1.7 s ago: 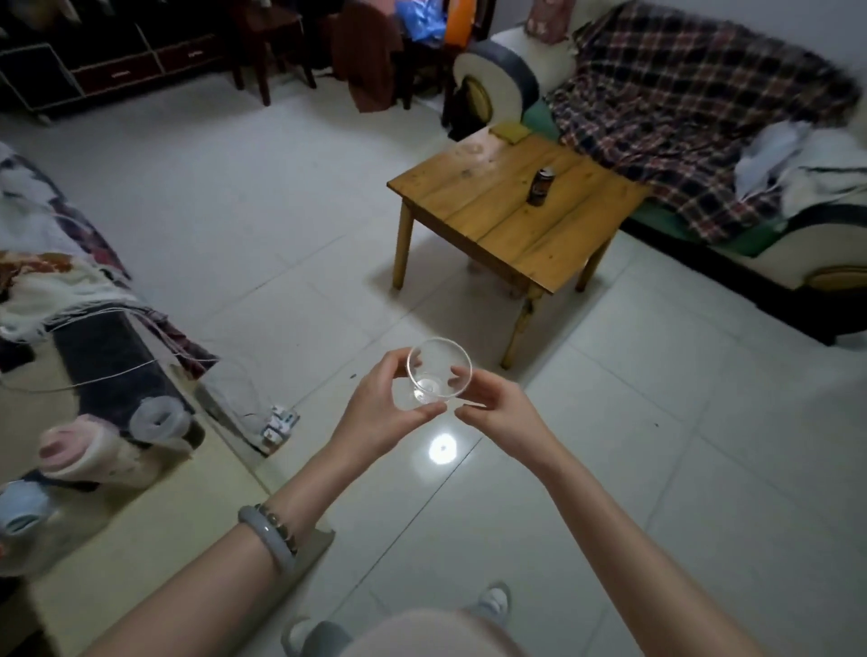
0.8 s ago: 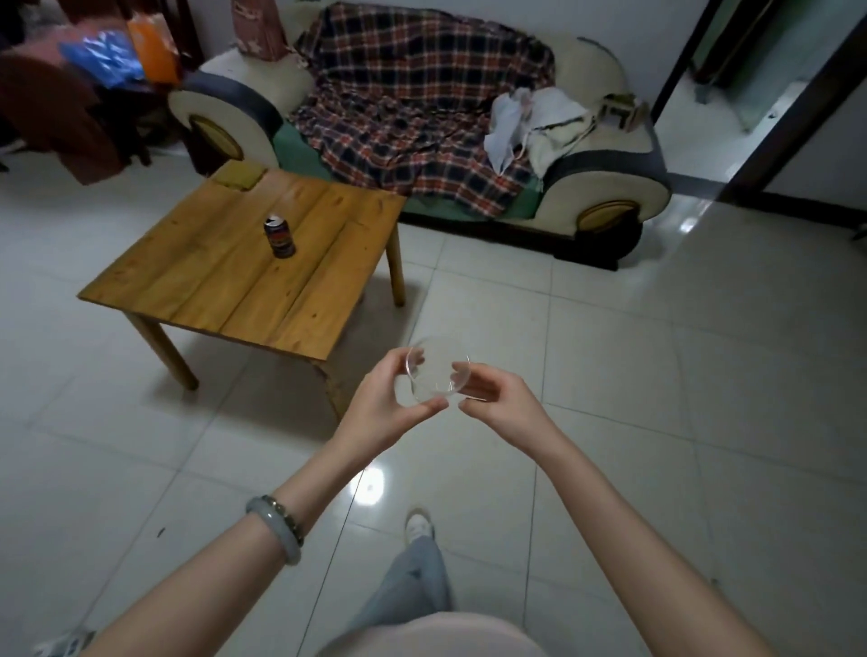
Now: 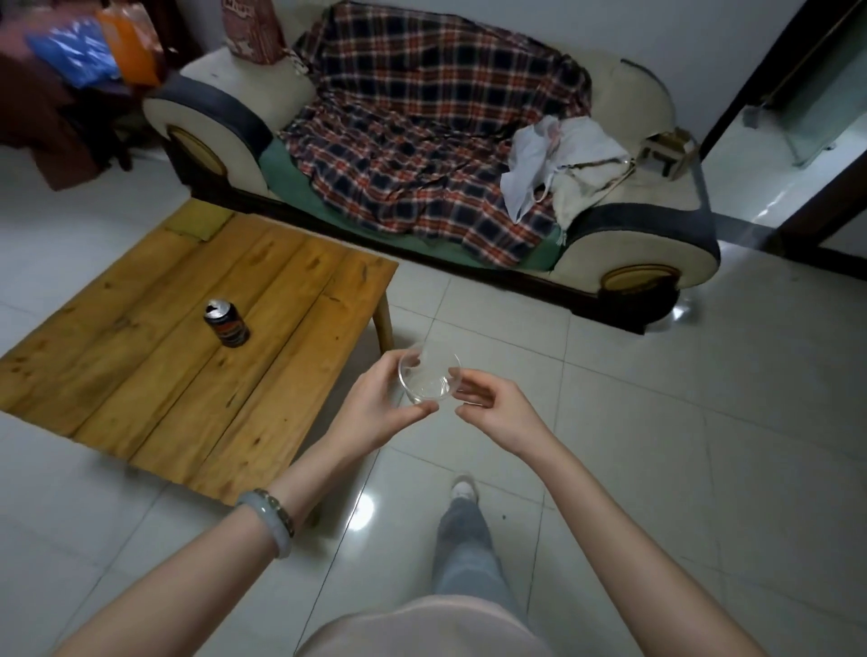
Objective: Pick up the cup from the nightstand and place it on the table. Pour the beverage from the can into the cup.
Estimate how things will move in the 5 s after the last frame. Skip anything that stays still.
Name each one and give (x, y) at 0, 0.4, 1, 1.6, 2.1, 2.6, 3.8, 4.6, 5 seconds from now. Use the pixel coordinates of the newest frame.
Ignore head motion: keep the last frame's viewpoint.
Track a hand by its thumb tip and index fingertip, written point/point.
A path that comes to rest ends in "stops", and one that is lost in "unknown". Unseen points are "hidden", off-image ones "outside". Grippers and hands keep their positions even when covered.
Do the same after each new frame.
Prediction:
clear plastic cup: (428, 375) (403, 261) (296, 207) (249, 227) (272, 269) stops
blue Pepsi can: (226, 324) (226, 324) (226, 324) (226, 324) (226, 324) (226, 324) (226, 324) (211, 291) (230, 244)
left hand: (439, 404)/(420, 351) (422, 277)/(394, 247) (316, 217)/(283, 200) (264, 223)/(232, 224) (286, 269)/(259, 270) (286, 268)/(260, 270) (245, 317)/(202, 325) (234, 298)/(192, 288) (255, 265)/(212, 247)
right hand: (458, 410)/(447, 370) (436, 280)/(417, 258) (329, 213)/(307, 203) (275, 221)/(256, 221) (291, 262)/(273, 263) (290, 270)/(274, 271) (256, 308)/(226, 308) (225, 288)/(198, 278) (237, 249)/(213, 233)

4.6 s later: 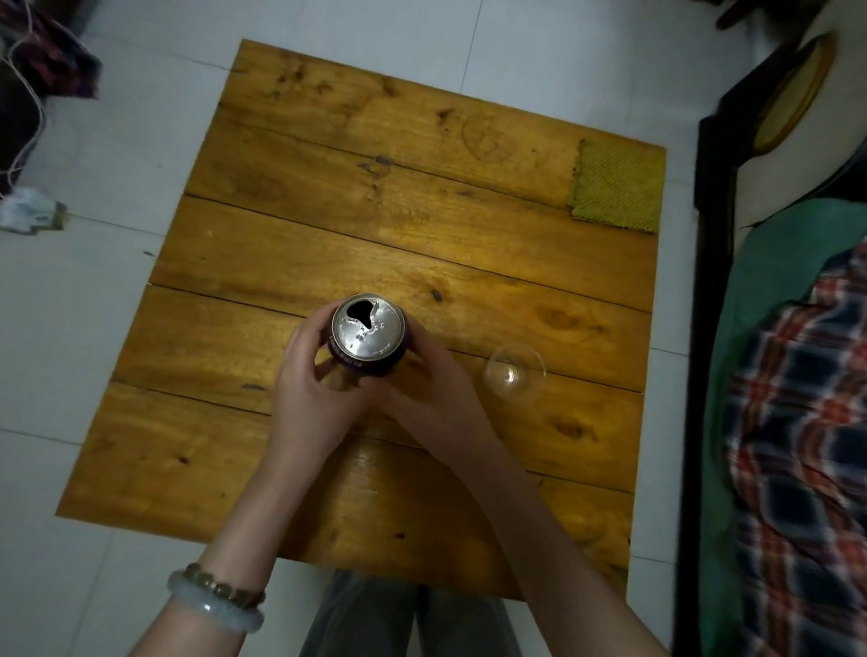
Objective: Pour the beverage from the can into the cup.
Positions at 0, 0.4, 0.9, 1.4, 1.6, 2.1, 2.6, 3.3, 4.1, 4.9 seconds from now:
blue Pepsi can: (368, 336) (482, 351) (646, 401) (606, 397) (586, 388) (579, 382) (573, 381) (578, 382) (579, 383) (567, 382)
left hand: (375, 379)/(350, 308) (452, 413)/(448, 324) (596, 462)/(613, 389) (594, 444)/(593, 397) (586, 443)/(595, 396) (589, 440)/(584, 392) (581, 443)/(577, 400) (589, 445)/(582, 402) (586, 447)/(578, 405) (576, 444)/(571, 415)
right hand: (364, 377)/(376, 311) (445, 397)/(488, 311) (608, 446)/(650, 374) (581, 431)/(601, 373) (569, 425)/(581, 366) (569, 420)/(576, 360) (566, 420)/(575, 355) (572, 423)/(580, 358) (570, 424)/(580, 360) (561, 424)/(570, 360)

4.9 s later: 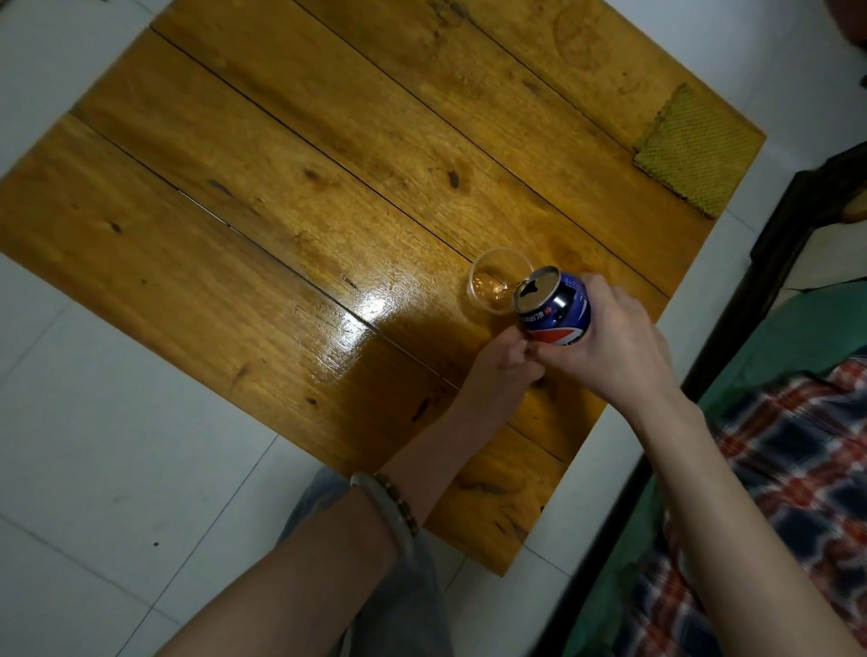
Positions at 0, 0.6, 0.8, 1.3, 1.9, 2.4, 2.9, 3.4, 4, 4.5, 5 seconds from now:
left hand: (534, 374)/(541, 347) (539, 367)/(544, 337) (536, 369)/(544, 335) (542, 348)/(546, 331) (535, 367)/(538, 338) (536, 365)/(541, 335) (535, 366)/(541, 338) (552, 375)/(559, 344) (538, 367)/(540, 339) stops

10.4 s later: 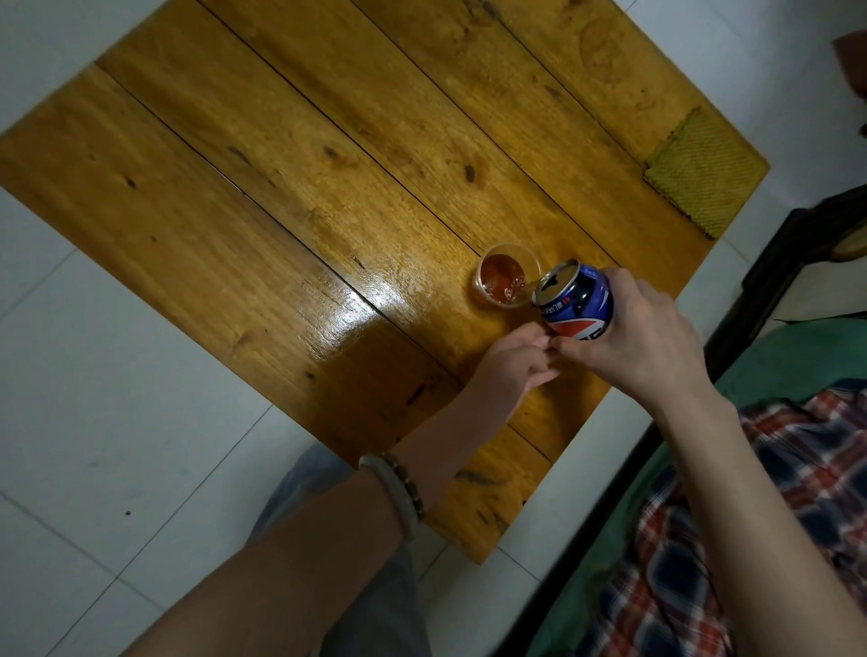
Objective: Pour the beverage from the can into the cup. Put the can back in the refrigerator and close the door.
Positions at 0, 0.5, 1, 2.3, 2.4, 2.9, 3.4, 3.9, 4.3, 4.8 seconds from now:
blue Pepsi can: (574, 301) (576, 301) (574, 300) (526, 215) (496, 186) (412, 205) (418, 210) (416, 204) (419, 209) (375, 247)
left hand: (545, 374)/(549, 333) (543, 374)/(548, 334) (539, 377)/(548, 331) (469, 299)/(489, 217) (430, 264)/(456, 184) (357, 241)/(382, 194) (364, 234)/(388, 189) (422, 256)/(394, 190) (440, 254)/(412, 177) (400, 320)/(378, 210)
right hand: (546, 344)/(594, 286) (549, 343)/(597, 283) (545, 339)/(594, 279) (468, 249)/(538, 179) (434, 215)/(509, 145) (366, 224)/(423, 185) (386, 250)/(439, 199) (426, 339)/(438, 300) (434, 326)/(442, 295) (432, 321)/(407, 301)

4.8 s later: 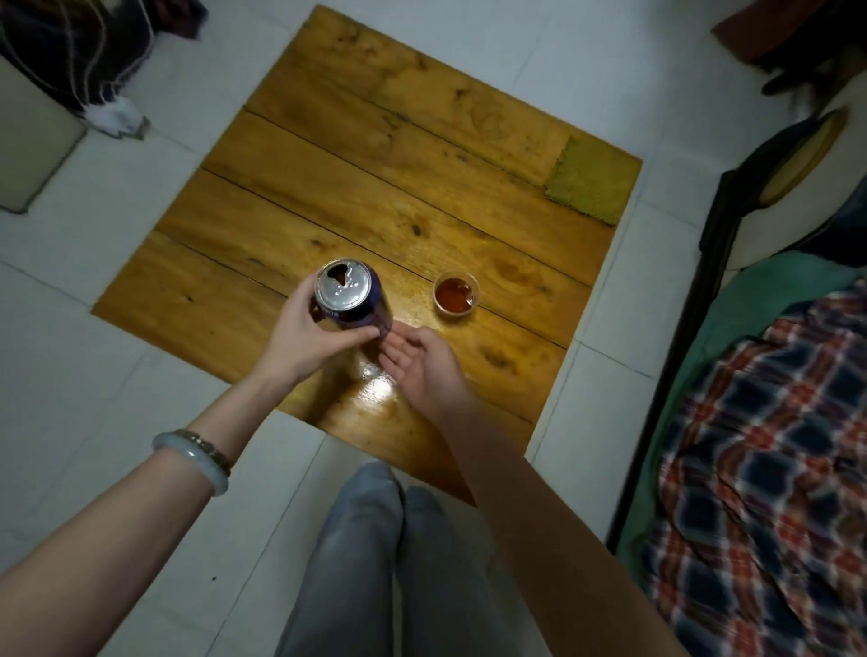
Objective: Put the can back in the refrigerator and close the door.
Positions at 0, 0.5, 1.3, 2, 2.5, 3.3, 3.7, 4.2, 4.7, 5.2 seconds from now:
blue Pepsi can: (352, 297) (10, 362) hidden hidden hidden hidden hidden hidden hidden hidden
left hand: (377, 335)/(349, 276) (95, 409)/outside unknown
right hand: (400, 333)/(384, 326) (185, 356)/(138, 371) unknown

